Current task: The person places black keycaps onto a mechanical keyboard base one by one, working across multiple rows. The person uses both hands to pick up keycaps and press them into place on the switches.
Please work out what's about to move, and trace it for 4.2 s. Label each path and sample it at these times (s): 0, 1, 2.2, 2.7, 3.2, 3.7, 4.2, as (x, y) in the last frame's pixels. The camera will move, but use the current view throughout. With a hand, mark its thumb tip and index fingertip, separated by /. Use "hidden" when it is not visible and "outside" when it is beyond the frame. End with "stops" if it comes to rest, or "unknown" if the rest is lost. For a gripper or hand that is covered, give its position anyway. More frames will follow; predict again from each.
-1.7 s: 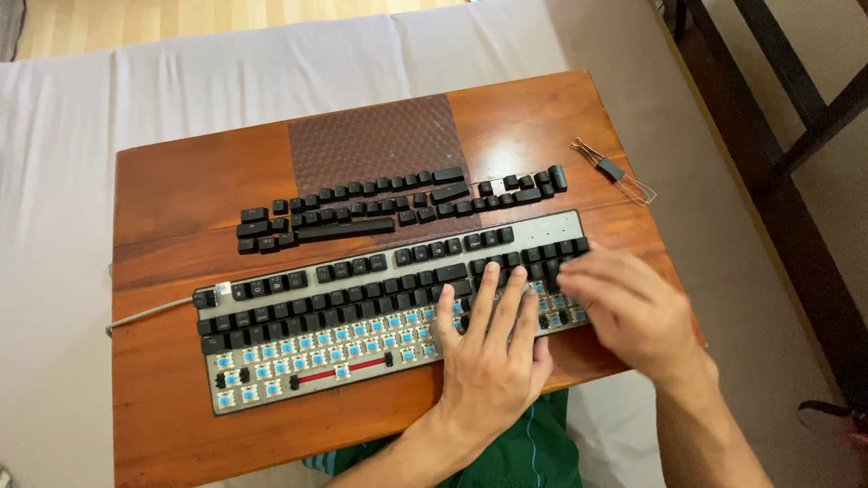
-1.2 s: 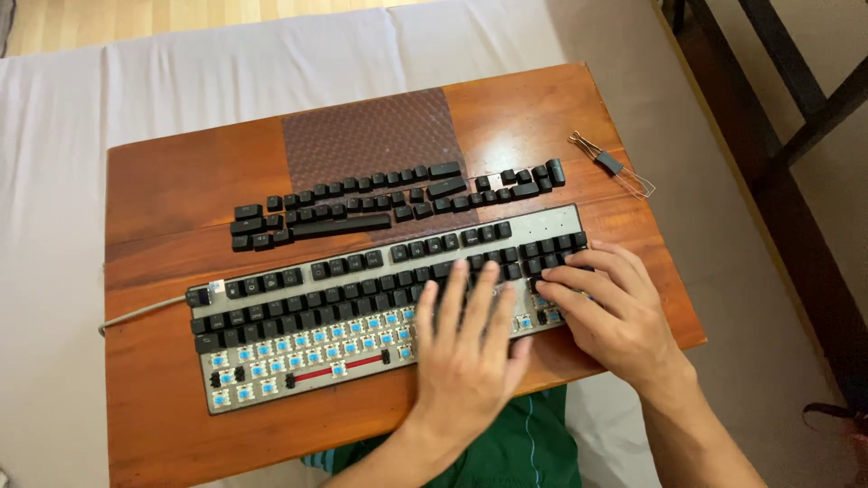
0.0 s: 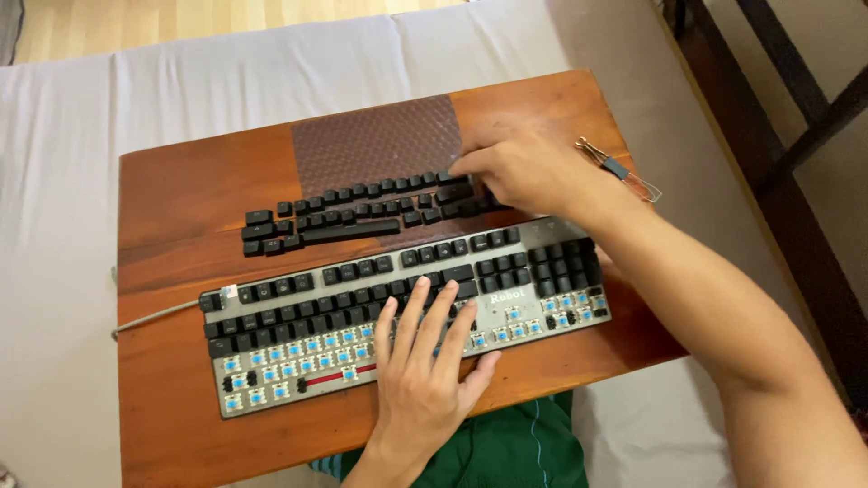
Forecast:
wide black Enter keycap: (452, 176) hidden hidden (461, 309) stops
left hand: (496, 347)/(474, 307) (453, 310)/(422, 278) (451, 326)/(416, 287) (429, 329)/(415, 316) (428, 331)/(412, 317) (425, 331)/(410, 315) (421, 346)/(398, 319)
right hand: (482, 164)/(452, 172) (484, 316)/(477, 309) (470, 282)/(461, 275) (436, 175)/(437, 176) (428, 194)/(428, 201) (430, 332)/(436, 323) (432, 326)/(427, 318)

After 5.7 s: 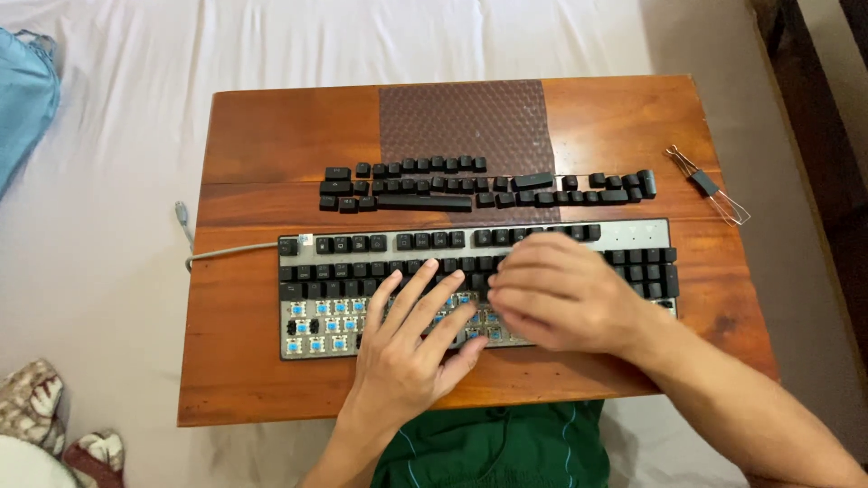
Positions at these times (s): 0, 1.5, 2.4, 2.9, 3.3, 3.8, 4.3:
small black keycap: (480, 164) (480, 164) hidden hidden hidden hidden (463, 301)
left hand: (484, 331)/(469, 311) (464, 342)/(463, 315) (465, 341)/(450, 297) (467, 343)/(450, 298) (468, 343)/(444, 306) stops
right hand: (491, 313)/(494, 299) (504, 176)/(483, 163) (470, 313)/(467, 300) (466, 320)/(468, 308) (466, 317)/(468, 305) (474, 296)/(467, 286) (484, 164)/(476, 158)

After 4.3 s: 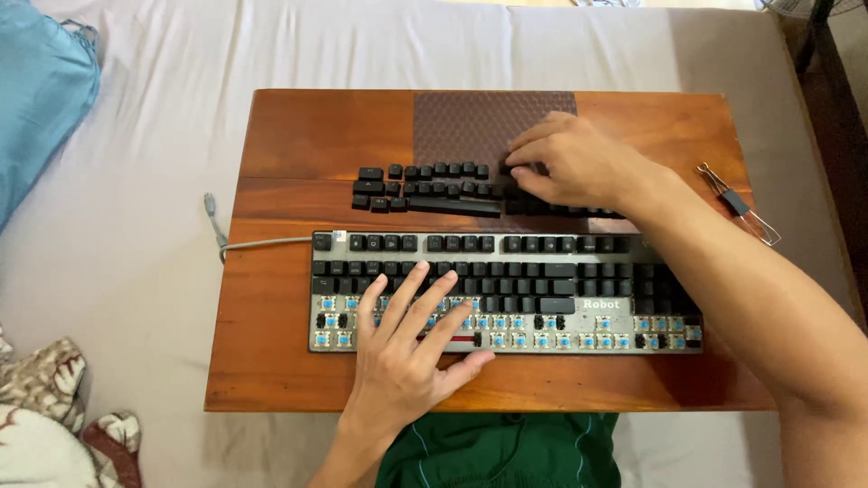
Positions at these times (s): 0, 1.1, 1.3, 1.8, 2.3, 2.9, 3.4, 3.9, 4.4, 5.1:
small black keycap: (505, 167) hidden hidden hidden (471, 305) stops
small black keycap: (481, 171) (481, 171) (481, 171) (481, 171) (481, 171) (487, 165) (478, 202) (466, 248) (451, 305) (451, 305)
left hand: (495, 346)/(467, 309) (492, 341)/(462, 303) (494, 349)/(460, 300) (417, 252)/(394, 192) (415, 270)/(403, 236) (461, 327)/(442, 299) (433, 322)/(440, 300) (402, 332)/(437, 305) (407, 327)/(428, 311) (405, 322)/(422, 314)
right hand: (517, 171)/(508, 164) (479, 318)/(480, 311) (478, 318)/(479, 310) (476, 318)/(478, 311) (509, 166)/(494, 163) (498, 169)/(496, 164) (456, 321)/(464, 310) (449, 317)/(458, 309) (478, 275)/(465, 270) (499, 164)/(491, 162)

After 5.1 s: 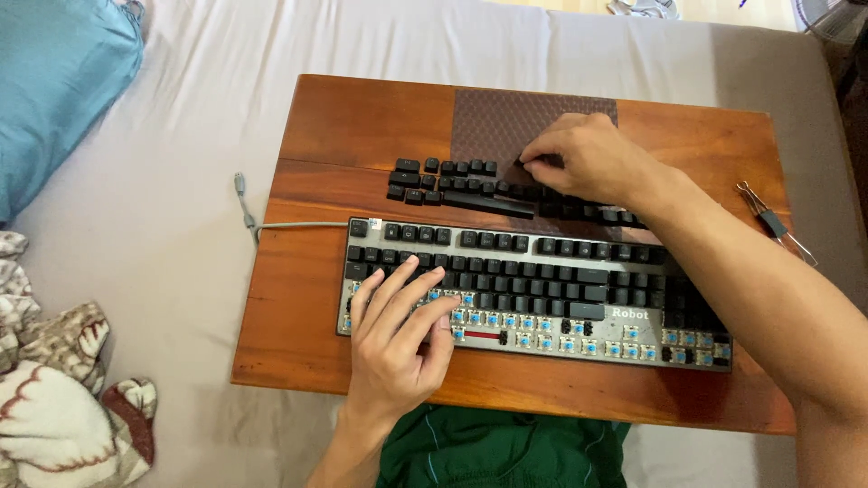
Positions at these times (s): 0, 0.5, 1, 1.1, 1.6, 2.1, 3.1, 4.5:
small black keycap: (519, 163) hidden hidden hidden hidden (467, 298) stops
small black keycap: (490, 168) (490, 168) (490, 168) (490, 168) (490, 168) (491, 165) hidden (447, 296)
left hand: (437, 312)/(455, 305) (436, 307)/(442, 300) (448, 307)/(454, 307) (442, 306)/(451, 303) (439, 309)/(419, 272) (442, 310)/(414, 273) (441, 307)/(435, 296) (428, 305)/(404, 278)
right hand: (535, 165)/(527, 162) (487, 267)/(484, 278) (467, 314)/(473, 303) (470, 313)/(470, 302) (479, 303)/(475, 294) (519, 168)/(496, 162) (451, 316)/(455, 302) (497, 167)/(496, 167)

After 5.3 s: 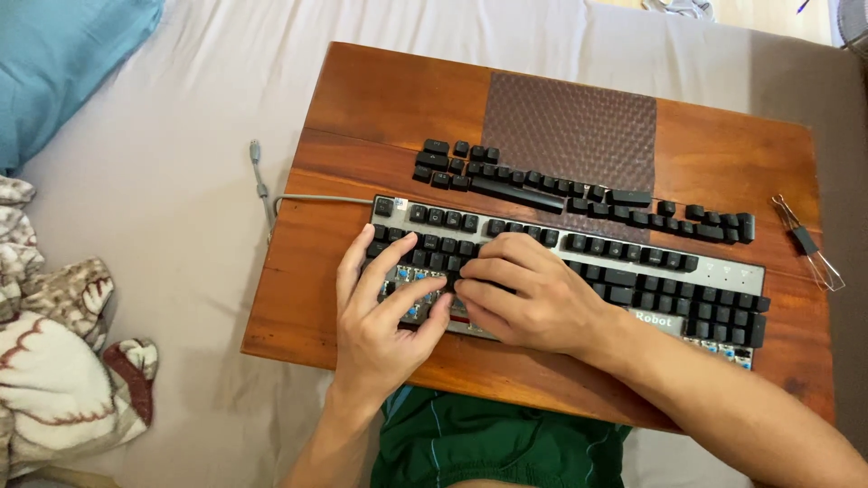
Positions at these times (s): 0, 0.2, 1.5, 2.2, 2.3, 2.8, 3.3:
left hand: (442, 286)/(444, 281) (440, 290)/(443, 280) (427, 284)/(380, 226) (418, 277)/(375, 227) (418, 277)/(375, 223) (424, 286)/(379, 224) (422, 287)/(380, 222)
right hand: (458, 297)/(465, 288) (456, 295)/(459, 286) (509, 167)/(490, 158) (476, 202)/(476, 206) (451, 285)/(447, 281) (437, 298)/(442, 290) (439, 295)/(442, 287)

